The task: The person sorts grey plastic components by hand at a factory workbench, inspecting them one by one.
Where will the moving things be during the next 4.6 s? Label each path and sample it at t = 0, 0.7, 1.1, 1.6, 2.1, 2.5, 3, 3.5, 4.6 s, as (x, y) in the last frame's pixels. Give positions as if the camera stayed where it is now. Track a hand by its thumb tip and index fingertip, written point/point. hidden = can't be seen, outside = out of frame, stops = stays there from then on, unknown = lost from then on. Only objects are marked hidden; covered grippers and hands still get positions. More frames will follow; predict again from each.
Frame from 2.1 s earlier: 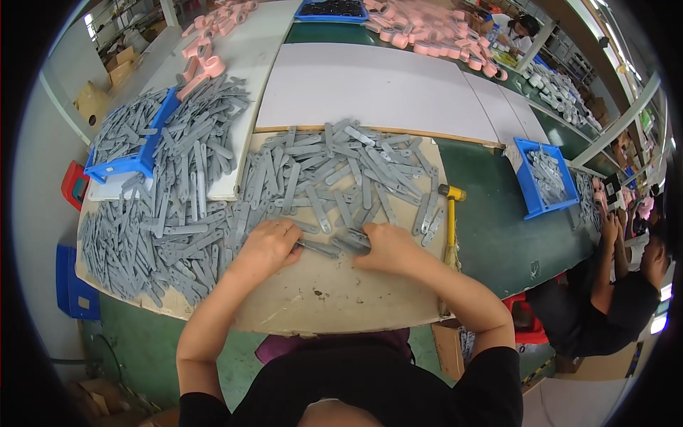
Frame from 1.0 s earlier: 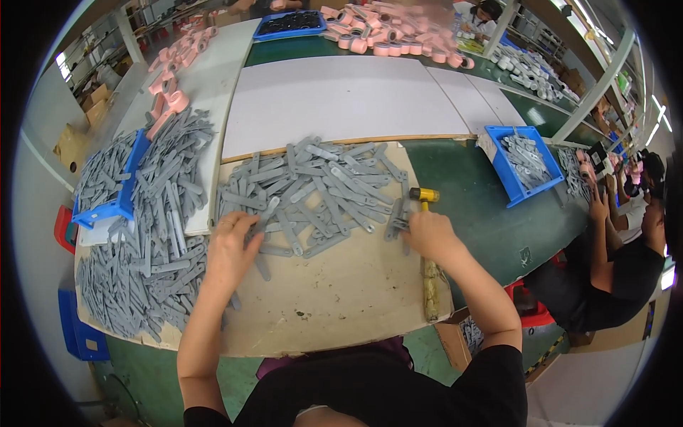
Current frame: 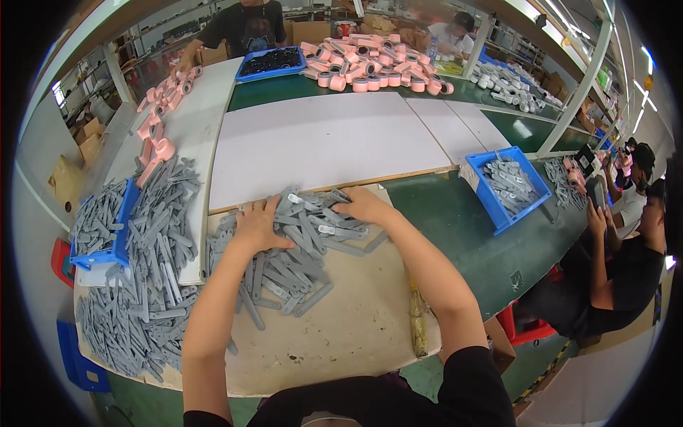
pile of grey plastic strips: (297, 237) (298, 249) (302, 259) (300, 257) (297, 257) (298, 260) (294, 262) stops
handful of grey plastic strips: hidden hidden (356, 207) (345, 242) (344, 208) (334, 240) (311, 233) (302, 220) (281, 223)
left hand: (287, 246)/(271, 196) (280, 233)/(273, 190) (270, 265)/(268, 218) (277, 298)/(279, 275) (283, 305)/(283, 287) (289, 311)/(288, 292) (295, 315)/(295, 293) (277, 298)/(274, 282) (280, 299)/(277, 284)
right hand: (334, 206)/(337, 201) (317, 214)/(303, 207) (347, 221)/(340, 215) (351, 248)/(348, 238) (341, 216)/(347, 218) (330, 252)/(337, 241) (310, 245)/(308, 230) (299, 236)/(288, 222) (277, 238)/(287, 232)

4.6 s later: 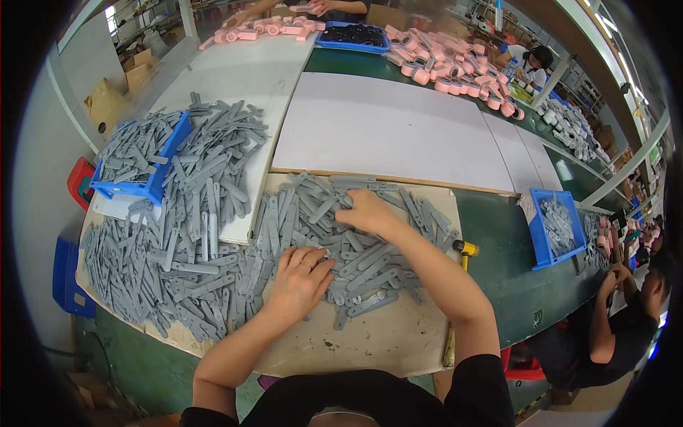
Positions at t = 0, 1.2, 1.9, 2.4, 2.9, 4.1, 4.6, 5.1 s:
handful of grey plastic strips: (346, 201) (556, 202) (545, 221) hidden hidden hidden hidden hidden
left hand: (327, 279)/(331, 264) (316, 277)/(321, 263) (305, 278)/(310, 264) (318, 277)/(322, 262) (321, 276)/(323, 261) (322, 276)/(324, 260) (329, 284)/(331, 266) (350, 311)/(358, 286)
right hand: (339, 216)/(349, 212) (550, 206)/(557, 196) (534, 226)/(541, 212) (545, 214)/(564, 196) (362, 240)/(353, 229) (341, 241)/(354, 238) (348, 211)/(352, 212) (318, 247)/(322, 228)

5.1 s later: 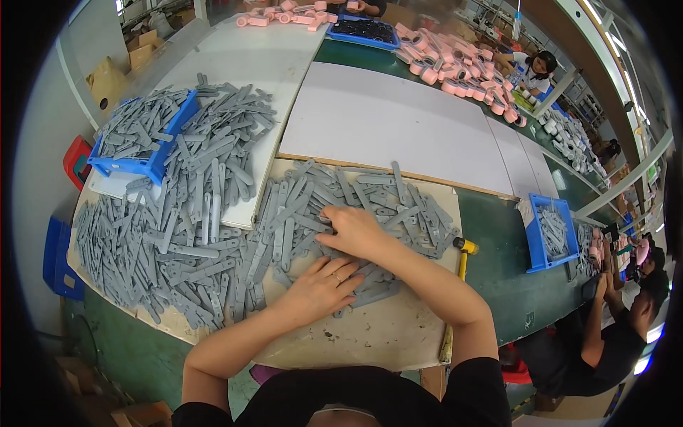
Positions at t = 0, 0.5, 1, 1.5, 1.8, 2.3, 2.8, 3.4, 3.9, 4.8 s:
left hand: (351, 302)/(361, 277) (351, 299)/(364, 279) (357, 319)/(374, 315) (287, 233)/(288, 223) (271, 230)/(261, 215) (312, 254)/(317, 237) (330, 304)/(342, 294) (330, 308)/(341, 302) (311, 283)/(318, 274) (262, 240)/(265, 219)
right hand: (321, 236)/(326, 217) (359, 201)/(360, 182) (345, 216)/(334, 207) (378, 219)/(364, 205) (311, 223)/(308, 219) (365, 179)/(368, 173) (346, 228)/(344, 222) (330, 210)/(338, 208) (359, 189)/(363, 179) (343, 221)/(333, 216)

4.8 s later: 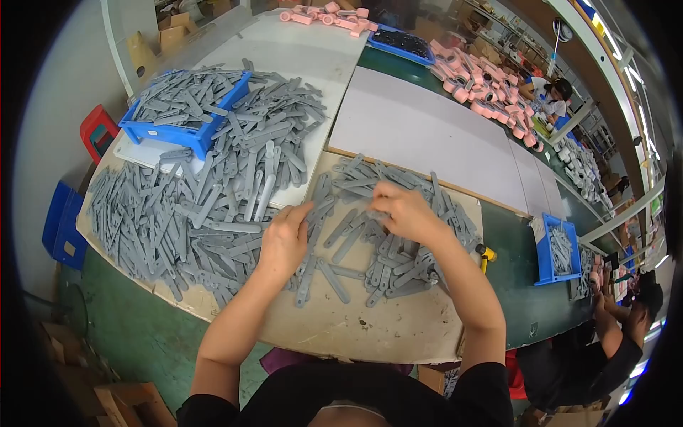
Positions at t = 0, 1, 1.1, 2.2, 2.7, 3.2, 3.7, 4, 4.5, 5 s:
left hand: (303, 227)/(310, 206) (282, 200)/(291, 191) (281, 201)/(291, 191) (293, 217)/(291, 213) (304, 248)/(297, 227) (309, 253)/(300, 240) (315, 228)/(311, 227) (309, 217)/(300, 207) (302, 213)/(297, 208) (349, 294)/(359, 258)
right hand: (383, 217)/(375, 211) (342, 254)/(327, 244) (351, 252)/(337, 243) (372, 224)/(359, 215) (351, 232)/(343, 227) (342, 219)/(341, 207) (335, 215)/(334, 221) (322, 198)/(322, 203) (344, 217)/(345, 218) (421, 250)/(429, 234)

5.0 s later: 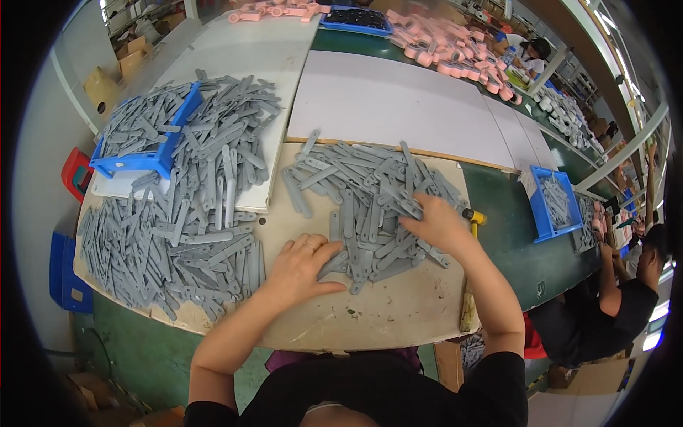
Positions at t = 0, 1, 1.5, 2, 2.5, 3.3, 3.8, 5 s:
pile of grey plastic strips: (374, 208) (366, 200) (371, 194) (358, 198) (350, 200) (362, 192) (359, 194) (343, 199)
left hand: (335, 283)/(337, 245) (326, 251)/(319, 218) (334, 231)/(320, 196) (308, 203)/(309, 196) (285, 204)/(280, 153) (361, 270)/(377, 220) (346, 246)/(354, 185) (302, 208)/(286, 175)
right hand: (402, 226)/(409, 207) (414, 194)/(427, 180) (409, 234)/(419, 218) (358, 198)/(351, 193) (387, 187)/(385, 178) (419, 185)/(420, 189) (375, 198)/(375, 201) (393, 163)/(397, 164)

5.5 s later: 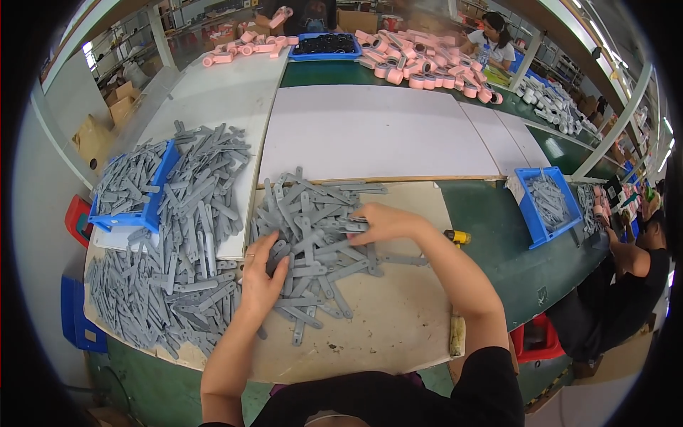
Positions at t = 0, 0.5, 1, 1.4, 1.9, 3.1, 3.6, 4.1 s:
small bunch of grey plastic strips: (354, 226) (364, 191) (351, 206) (363, 204) (347, 211) (338, 220) (330, 237) (362, 223)
left hand: (282, 261)/(274, 235) (282, 261)/(278, 237) (268, 262)/(268, 240) (281, 263)/(279, 242) (282, 264)/(281, 246) (290, 271)/(284, 250) (289, 267)/(286, 249) unknown
right hand: (351, 235)/(357, 227) (364, 200)/(367, 186) (364, 213)/(368, 202) (365, 211)/(371, 205) (344, 230)/(351, 220) (333, 234)/(340, 226) (332, 249)/(338, 230) (349, 232)/(357, 221)

